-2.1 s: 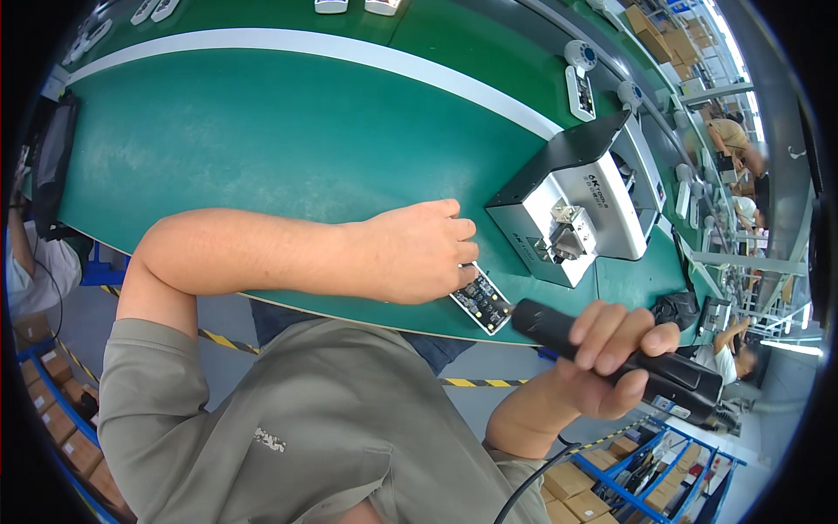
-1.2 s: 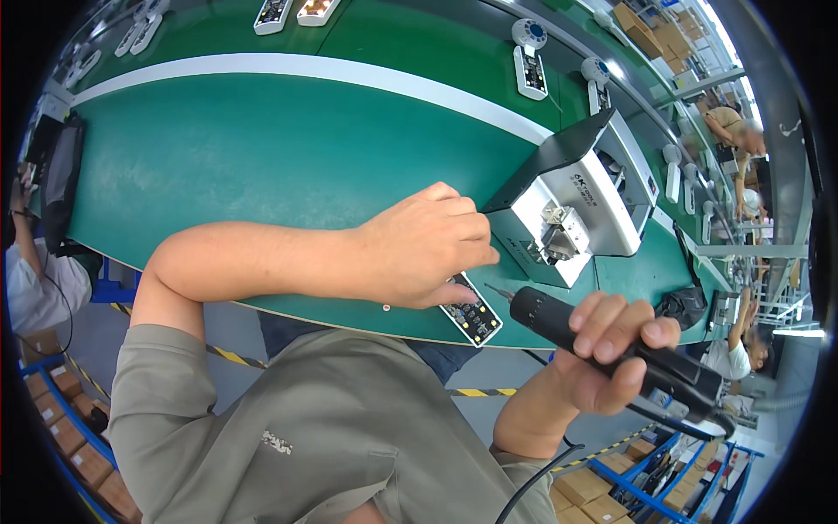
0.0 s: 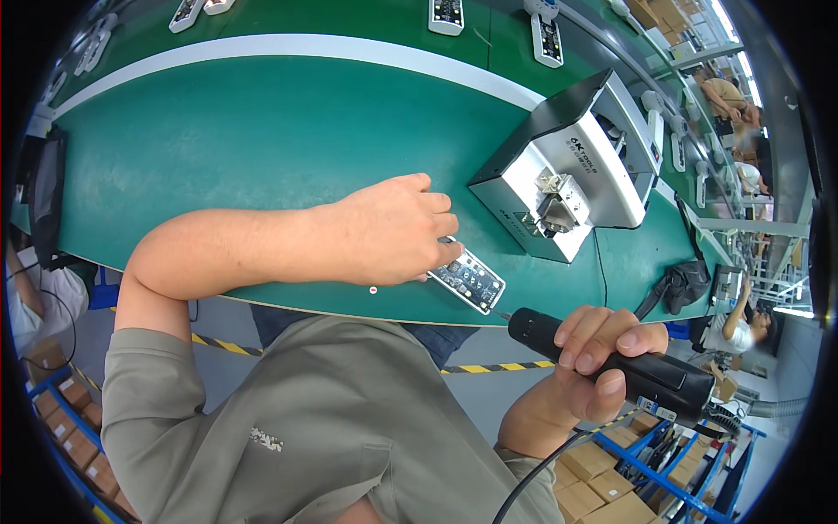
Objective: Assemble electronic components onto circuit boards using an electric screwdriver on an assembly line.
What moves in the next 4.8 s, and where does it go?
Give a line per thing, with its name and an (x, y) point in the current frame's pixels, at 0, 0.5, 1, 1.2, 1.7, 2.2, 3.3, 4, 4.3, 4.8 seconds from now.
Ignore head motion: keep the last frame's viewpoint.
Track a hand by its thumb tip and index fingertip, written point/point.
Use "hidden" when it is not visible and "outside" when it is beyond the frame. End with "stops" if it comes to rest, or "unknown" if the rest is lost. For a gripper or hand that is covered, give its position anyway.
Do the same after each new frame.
black electric screwdriver: (610, 364) (602, 367) (598, 339) (602, 308) (600, 291) (668, 297) (590, 250) (664, 277) (655, 259) (657, 263)
white round-headed device with circuit board: (456, 270) (449, 264) (316, 200) (213, 1) (124, 42) stops
white round-headed device with circuit board: (446, 12) (446, 12) (446, 12) (446, 12) outside (429, 214) hidden (462, 252) stops
left hand: (427, 259)/(440, 245) (424, 266)/(436, 249) (382, 166)/(381, 159) (250, 32)/(265, 12) outside (419, 206)/(422, 195) unknown
right hand: (612, 386)/(634, 342) (592, 388)/(614, 356) (628, 355)/(634, 328) (609, 301)/(614, 280) (590, 281)/(602, 261) (670, 299)/(684, 276) (560, 253)/(579, 220) (673, 281)/(691, 256) (653, 255)/(664, 234) (658, 254)/(678, 229)

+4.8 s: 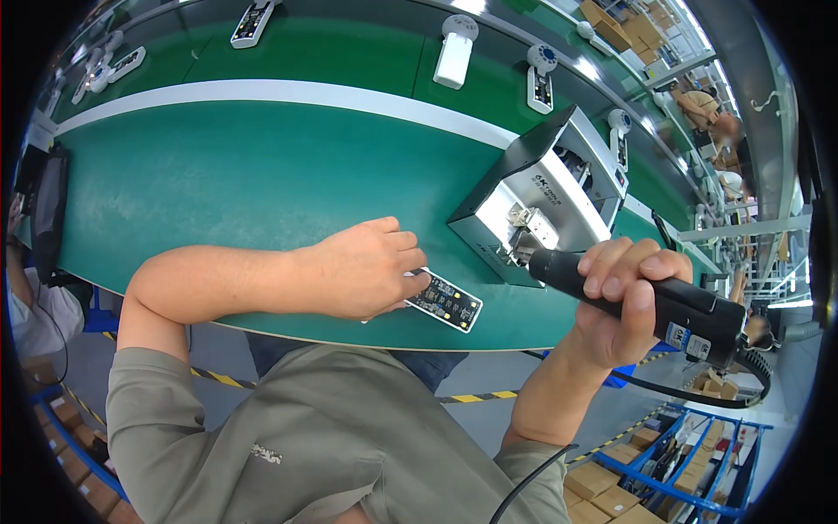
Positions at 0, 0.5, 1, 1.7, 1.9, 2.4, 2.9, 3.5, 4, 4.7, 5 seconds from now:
black electric screwdriver: (635, 303) (606, 336) (604, 356) (592, 383) (596, 362) (590, 339) (588, 325) (583, 315) (636, 314) (542, 329) (527, 333)
left hand: (399, 296)/(418, 276) (401, 296)/(416, 275) (419, 304)/(434, 285) (433, 314)/(430, 298) (402, 301)/(409, 283) (398, 298)/(409, 281) (398, 298)/(410, 280) (409, 291)/(407, 284) (409, 294)/(408, 284) (400, 296)/(410, 276) (407, 291)/(408, 277)
right hand: (636, 292)/(660, 261) (618, 341)/(634, 304) (626, 377)/(648, 335) (600, 412)/(631, 373) (608, 370)/(629, 336) (592, 337)/(609, 308) (576, 318)/(597, 300) (563, 311)/(586, 289) (654, 315)/(675, 289) (539, 345)/(553, 299) (504, 352)/(527, 306)

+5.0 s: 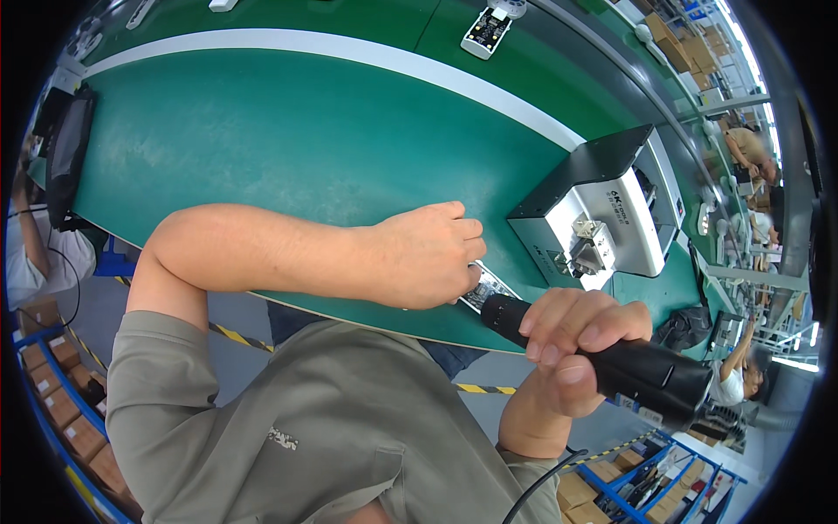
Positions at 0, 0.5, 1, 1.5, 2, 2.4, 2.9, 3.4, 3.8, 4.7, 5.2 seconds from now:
black electric screwdriver: (594, 355) (688, 365) (672, 351) (626, 388) (612, 392) (615, 354) hidden hidden hidden (703, 311) (674, 301)
white round-headed device with circuit board: (481, 284) (483, 291) (486, 294) (486, 295) (486, 297) (409, 105) outside stops
white round-headed device with circuit board: (224, 4) (224, 4) (224, 4) (224, 4) (224, 4) (224, 4) (224, 4) hidden hidden (493, 253) (496, 257)
right hand: (571, 370)/(599, 328) (708, 368)/(721, 350) (678, 359)/(700, 326) (619, 399)/(648, 367) (600, 401)/(618, 377) (630, 367)/(640, 346) (620, 357)/(616, 350) (614, 271)/(613, 293) (636, 302)/(634, 299) (706, 307)/(720, 286) (673, 304)/(688, 275)

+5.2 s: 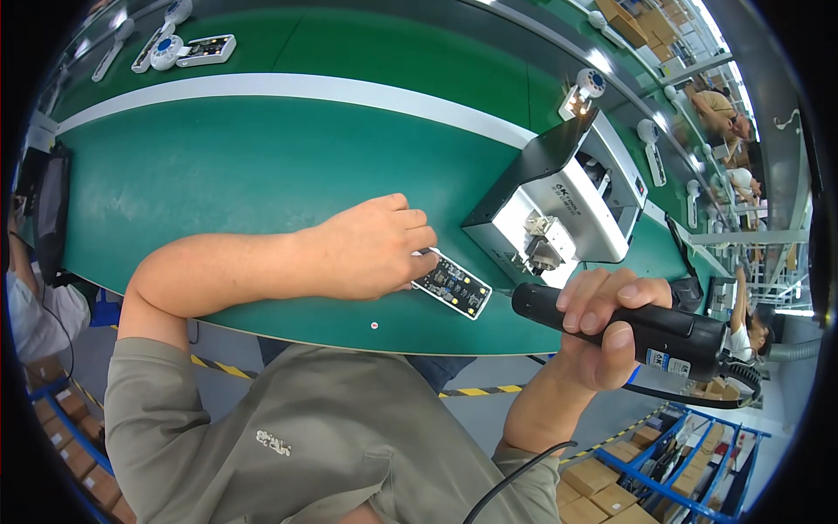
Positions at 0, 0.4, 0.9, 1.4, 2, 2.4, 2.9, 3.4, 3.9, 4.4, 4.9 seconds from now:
black electric screwdriver: (615, 326) (604, 318) (618, 324) (650, 322) (581, 299) (570, 289) (660, 337) (636, 335) (564, 338) (548, 333) (637, 353)
white round-headed device with circuit board: (441, 278) (440, 280) (442, 284) (446, 288) stops
right hand: (614, 331)/(634, 292) (606, 322)/(617, 286) (631, 334)/(649, 307) (645, 327)/(671, 290) (579, 305)/(588, 257) (547, 293)/(563, 253) (685, 355)/(699, 316) (643, 351)/(663, 311) (567, 360)/(578, 305) (537, 365)/(558, 318) (672, 372)/(684, 335)

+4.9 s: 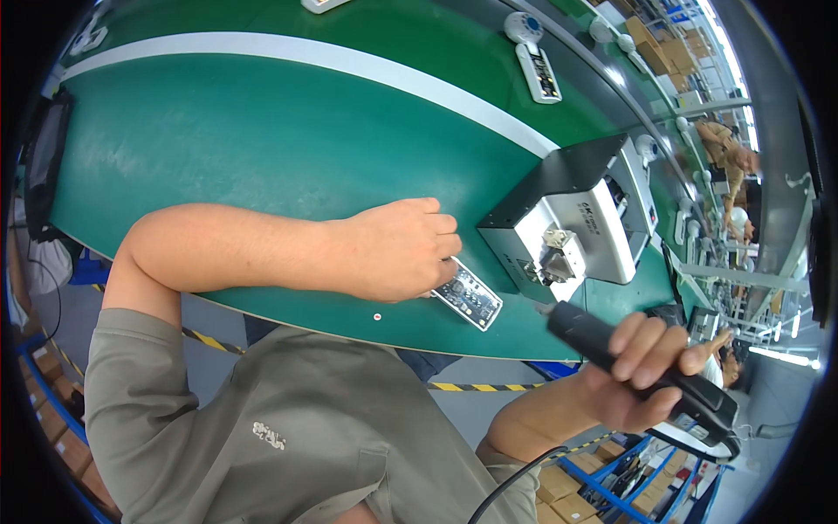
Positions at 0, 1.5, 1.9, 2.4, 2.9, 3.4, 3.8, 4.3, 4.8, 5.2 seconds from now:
black electric screwdriver: (642, 371) (596, 374) (608, 360) (603, 350) (624, 339) (616, 340) (621, 338) (666, 347) (649, 333) (634, 316)
white round-headed device with circuit board: (456, 287) (463, 287) (414, 266) (506, 62) (492, 48) stops
white round-headed device with circuit board: (647, 155) (647, 155) (647, 155) (647, 155) (647, 155) (647, 155) (562, 103) (528, 297) stops
left hand: (429, 279)/(433, 263) (425, 283)/(440, 262) (376, 252)/(396, 232) (474, 66)/(499, 47) (633, 369)/(671, 379) (669, 195)/(712, 204) (556, 96)/(560, 93) (504, 283)/(516, 269) (505, 287)/(513, 278) (501, 289)/(512, 278)
right hand: (670, 391)/(683, 360) (580, 395)/(607, 364) (609, 362)/(618, 343) (594, 345)/(609, 327) (610, 346)/(621, 322) (612, 338)/(623, 321) (617, 332)/(622, 316) (672, 355)/(681, 334) (650, 333)/(662, 309) (629, 319)/(644, 292)

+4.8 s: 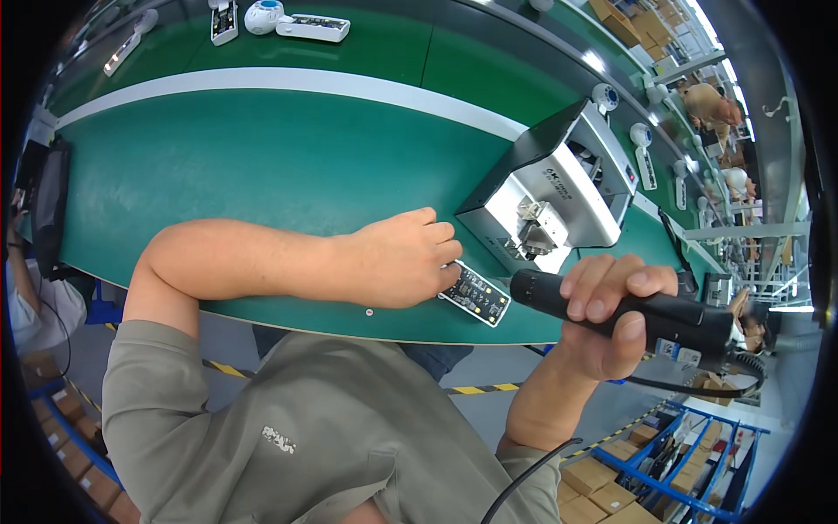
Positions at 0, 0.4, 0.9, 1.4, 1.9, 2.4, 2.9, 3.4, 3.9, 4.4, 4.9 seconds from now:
black electric screwdriver: (621, 314) (590, 290) (586, 278) (652, 302) (634, 309) (615, 305) (632, 309) (635, 296) (566, 298) (560, 304) (647, 299)
white round-headed device with circuit board: (463, 288) (462, 290) (463, 289) (453, 277) (454, 277) (455, 278) (455, 279) (453, 277) (451, 276) (451, 272) (455, 280)
left hand: (433, 279)/(443, 267) (428, 281)/(442, 267) (430, 280)/(442, 267) (422, 270)/(430, 255) (418, 280)/(438, 257) (424, 278)/(440, 256) (425, 278)/(439, 255) (416, 279)/(437, 255) (419, 278)/(432, 259) (425, 270)/(431, 258) (420, 282)/(442, 258)
right hand: (621, 313)/(637, 272) (581, 295)/(603, 250) (581, 281)/(586, 241) (672, 309)/(693, 274) (631, 314)/(653, 274) (614, 307)/(625, 271) (636, 315)/(653, 285) (642, 316)/(661, 268) (556, 317)/(570, 268) (522, 322)/(550, 278) (642, 303)/(668, 266)

